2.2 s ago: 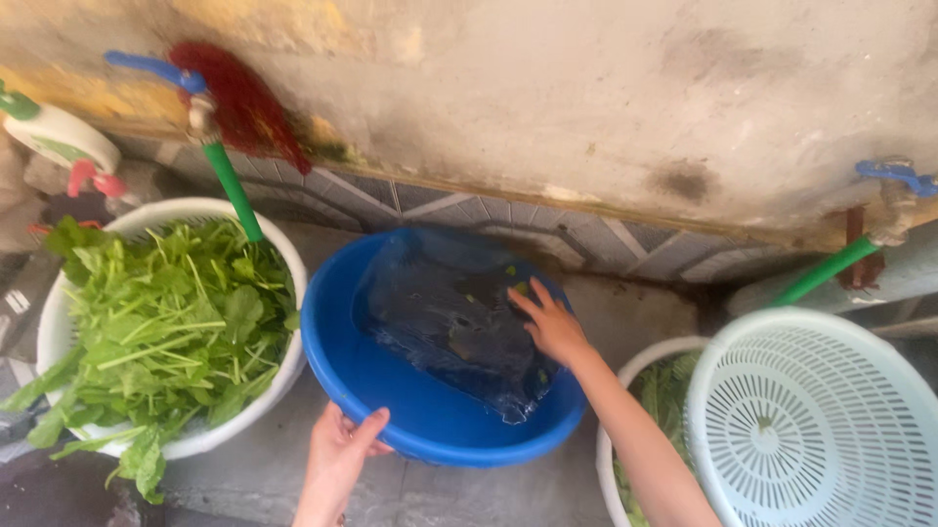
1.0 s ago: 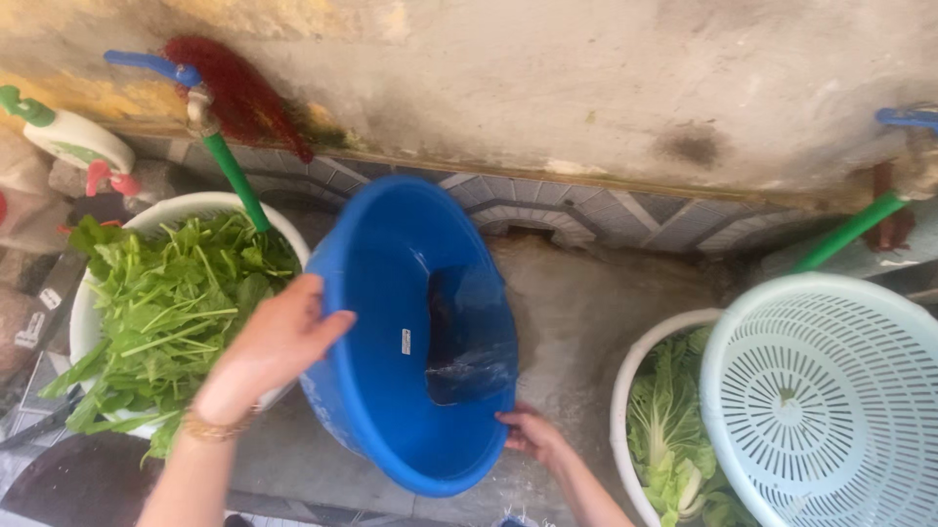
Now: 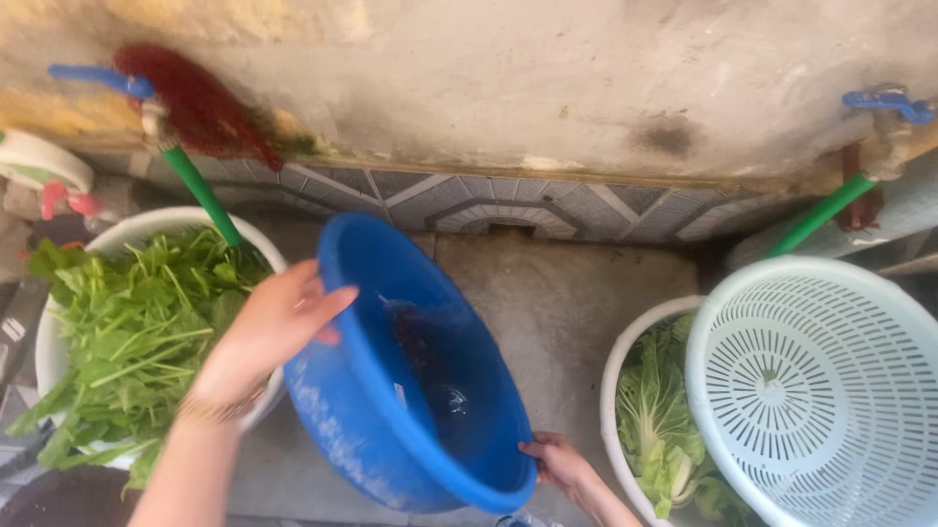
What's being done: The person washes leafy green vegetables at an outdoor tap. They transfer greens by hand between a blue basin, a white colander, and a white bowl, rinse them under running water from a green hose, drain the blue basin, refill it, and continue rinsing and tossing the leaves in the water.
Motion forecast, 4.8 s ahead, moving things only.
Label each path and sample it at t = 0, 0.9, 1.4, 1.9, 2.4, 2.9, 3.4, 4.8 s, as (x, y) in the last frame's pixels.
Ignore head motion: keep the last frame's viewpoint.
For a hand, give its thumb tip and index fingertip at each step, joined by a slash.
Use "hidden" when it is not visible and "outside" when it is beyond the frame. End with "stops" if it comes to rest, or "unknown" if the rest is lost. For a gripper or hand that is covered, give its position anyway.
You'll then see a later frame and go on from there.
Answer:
blue plastic basin: (415, 366) (427, 354) (450, 343) (459, 334) (291, 322) (291, 322) (291, 322) (400, 400)
short green hose: (202, 195) (202, 195) (202, 195) (214, 186) (260, 189) (257, 194) (254, 199) (255, 201)
blue tap handle: (103, 76) (103, 76) (103, 76) (103, 76) (78, 56) (107, 96) stops
left hand: (349, 298)/(322, 267) (389, 285)/(351, 233) (350, 415)/(326, 378) (236, 187)/(204, 162) (286, 189)/(283, 184) (299, 208)/(288, 186) (294, 210)/(267, 179) (303, 220)/(276, 190)
right hand: (522, 440)/(515, 441) (507, 433)/(500, 426) (560, 377)/(590, 353) (568, 367)/(582, 347) (150, 82)/outside (216, 190)/(150, 159) (403, 302)/(398, 291) (464, 391)/(500, 358)

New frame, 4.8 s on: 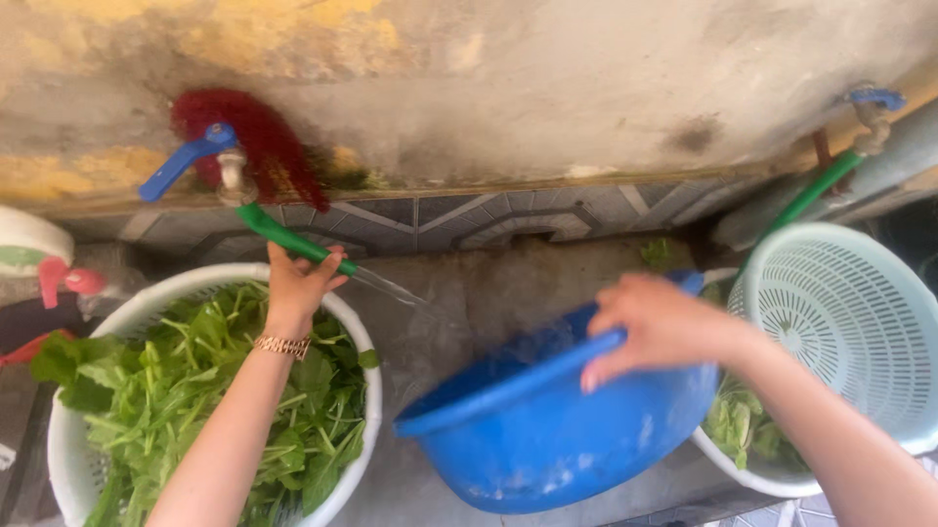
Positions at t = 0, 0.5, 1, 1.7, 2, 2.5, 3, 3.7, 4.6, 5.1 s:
blue plastic basin: (564, 405) (558, 379) (558, 362) (519, 360) (519, 360) (551, 364) (563, 390) (562, 381) (523, 352) (509, 345)
left hand: (334, 256)/(295, 229) (336, 253)/(301, 228) (342, 255)/(308, 227) (339, 266)/(335, 257) (348, 260)/(340, 256) (354, 254)/(345, 258) (359, 248)/(353, 254) (355, 259)/(348, 262) (326, 265)/(332, 257) (326, 267)/(324, 264)
right hand: (597, 386)/(606, 350) (528, 334)/(546, 319) (615, 503)/(588, 484) (461, 360)/(452, 352) (433, 393)/(419, 386) (575, 475)/(542, 465) (551, 319)/(526, 324) (620, 493)/(619, 487) (417, 352)/(420, 341) (412, 437)/(399, 376)

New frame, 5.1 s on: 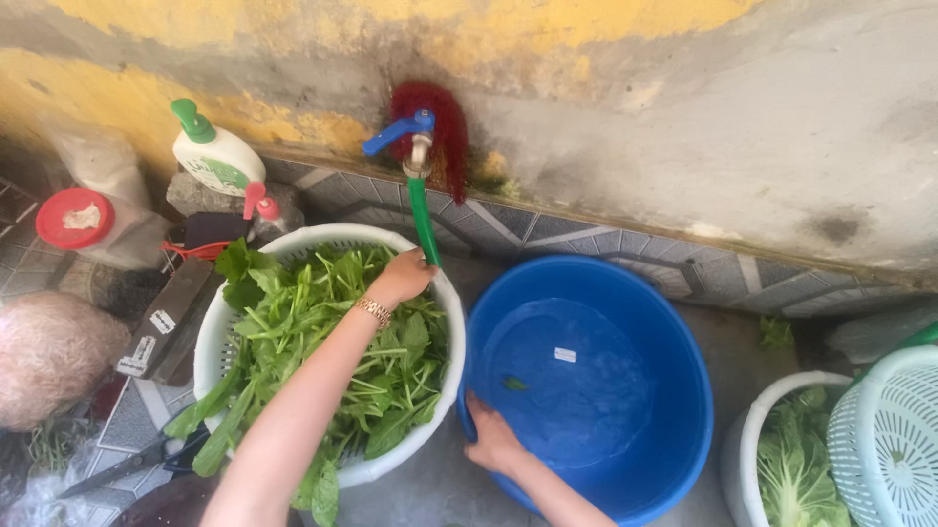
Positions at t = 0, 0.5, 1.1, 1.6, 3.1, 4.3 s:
blue plastic basin: (586, 388) (549, 377) stops
bunch of leafy greens: (330, 351) (330, 351) (330, 351) (299, 333) (530, 375) (530, 375)
left hand: (440, 263)/(438, 260) (359, 262)/(361, 238) (260, 324)/(190, 270) (297, 350)/(258, 312) (348, 373)/(339, 319) (406, 381)/(408, 346)
right hand: (466, 444)/(469, 382) (437, 447)/(436, 389) (442, 413)/(444, 382) (354, 364)/(348, 295) (537, 398)/(539, 391) (557, 444)/(561, 436)

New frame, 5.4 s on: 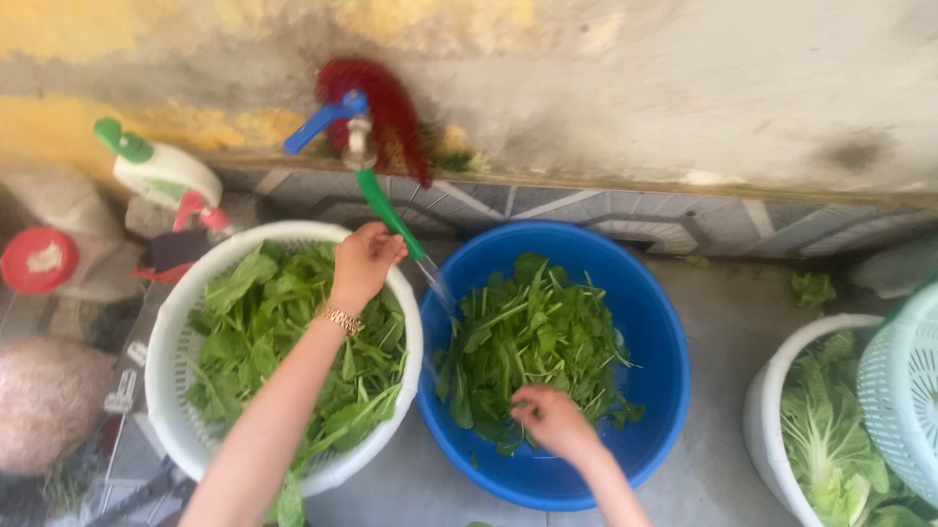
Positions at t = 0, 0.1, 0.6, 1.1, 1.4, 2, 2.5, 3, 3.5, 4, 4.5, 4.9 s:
short green hose: (390, 215) (395, 214) (382, 212) (410, 212) (403, 221) (409, 217) (378, 209) (371, 217) stops
bunch of leafy greens: (533, 351) (533, 351) (533, 351) (533, 351) (533, 351) (523, 380) (526, 376) (519, 376) (536, 382) (522, 382) (534, 371) (503, 380)
left hand: (401, 240)/(398, 233) (412, 233)/(412, 233) (393, 184)/(389, 176) (386, 153)/(379, 171) (372, 148)/(373, 172) (368, 156)/(375, 176) (408, 247)/(382, 236) (487, 363)/(455, 343) (499, 398)/(483, 353) (494, 358)/(504, 364) (499, 375)/(458, 335) (455, 348)/(473, 348)
right hand: (519, 415)/(517, 404) (506, 430)/(507, 420) (539, 437)/(538, 427) (534, 470)/(534, 461) (573, 411)/(579, 390) (552, 429)/(505, 395) (527, 404)/(524, 369) (551, 363)/(569, 351) (581, 355)/(579, 335) (532, 353)/(528, 326) (554, 366)/(579, 313) (490, 368)/(503, 340)

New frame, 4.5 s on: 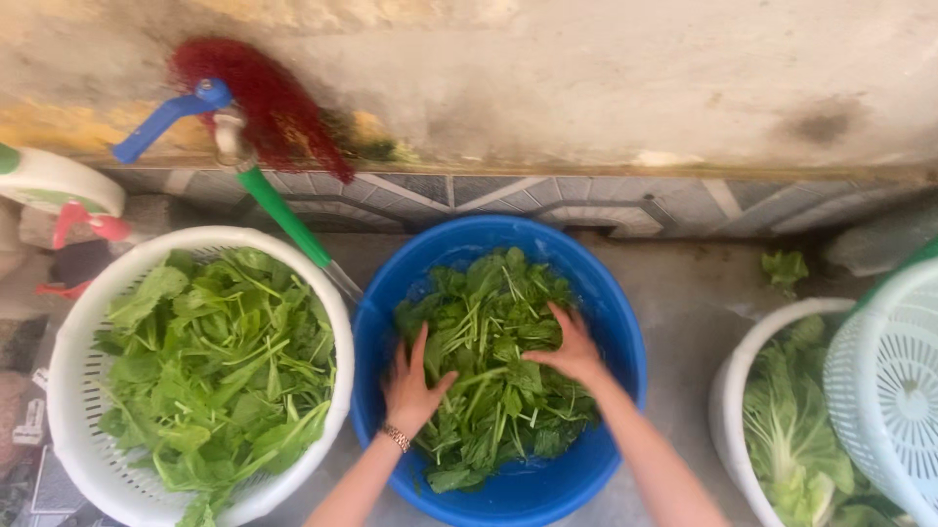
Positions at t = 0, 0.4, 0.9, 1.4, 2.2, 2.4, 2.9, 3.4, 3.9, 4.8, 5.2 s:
bunch of leafy greens: (495, 366) (464, 376) (488, 367) (487, 356) (492, 357) (491, 355) (488, 337) (492, 332) (497, 336) (488, 345) (496, 366)
small green leaf: hidden hidden hidden hidden outside outside outside outside (420, 507) hidden hidden
left hand: (460, 372)/(417, 330) (413, 345)/(436, 342) (467, 440)/(477, 364) (462, 409)/(478, 347) (461, 344)/(468, 335) (444, 354)/(427, 341) (487, 392)/(474, 389) (482, 361)/(450, 327) (454, 338)/(450, 324) (450, 332)/(439, 335) (461, 384)/(440, 320)
right hand: (519, 357)/(546, 300) (450, 365)/(467, 332) (513, 423)/(507, 360) (524, 386)/(517, 343) (538, 369)/(533, 321) (550, 347)/(544, 318) (496, 414)/(512, 371) (519, 361)/(537, 315) outside/(412, 526) (502, 352)/(523, 305) (541, 351)/(541, 314)

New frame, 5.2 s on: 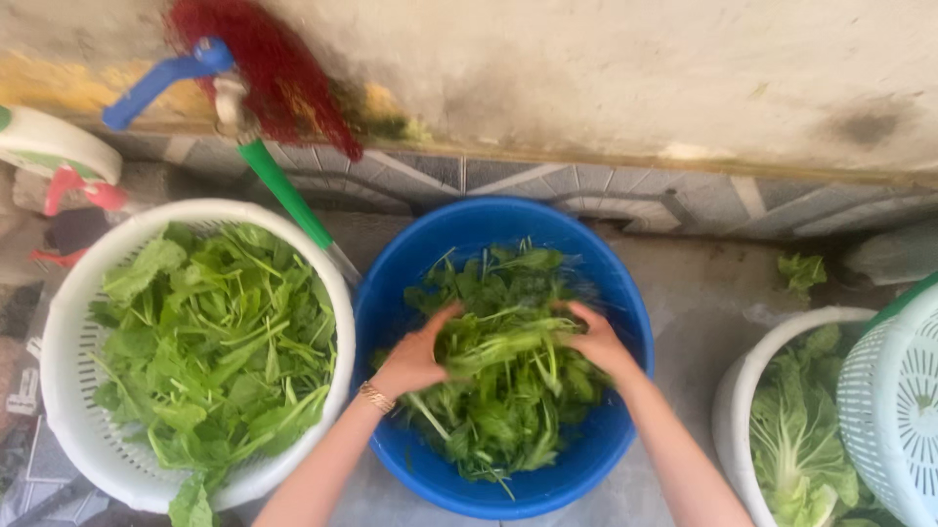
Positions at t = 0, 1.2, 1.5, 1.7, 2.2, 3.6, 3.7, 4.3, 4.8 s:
bunch of leafy greens: (501, 359) (494, 350) (499, 349) (492, 333) (496, 340) (487, 342) (483, 349) (497, 346) (497, 347)
left hand: (464, 375)/(446, 308) (495, 351)/(487, 327) (443, 322)/(409, 292) (476, 331)/(478, 323) (479, 353)/(451, 322) (483, 303)/(452, 280) (485, 335)/(462, 299) (479, 373)/(470, 319) (467, 350)/(461, 322)
right hand: (547, 345)/(549, 307) (506, 341)/(507, 308) (547, 346)/(569, 294) (487, 348)/(528, 308) (551, 343)/(559, 306) (486, 323)/(509, 284) (500, 351)/(508, 309) (516, 388)/(495, 336) (466, 320)/(466, 315)

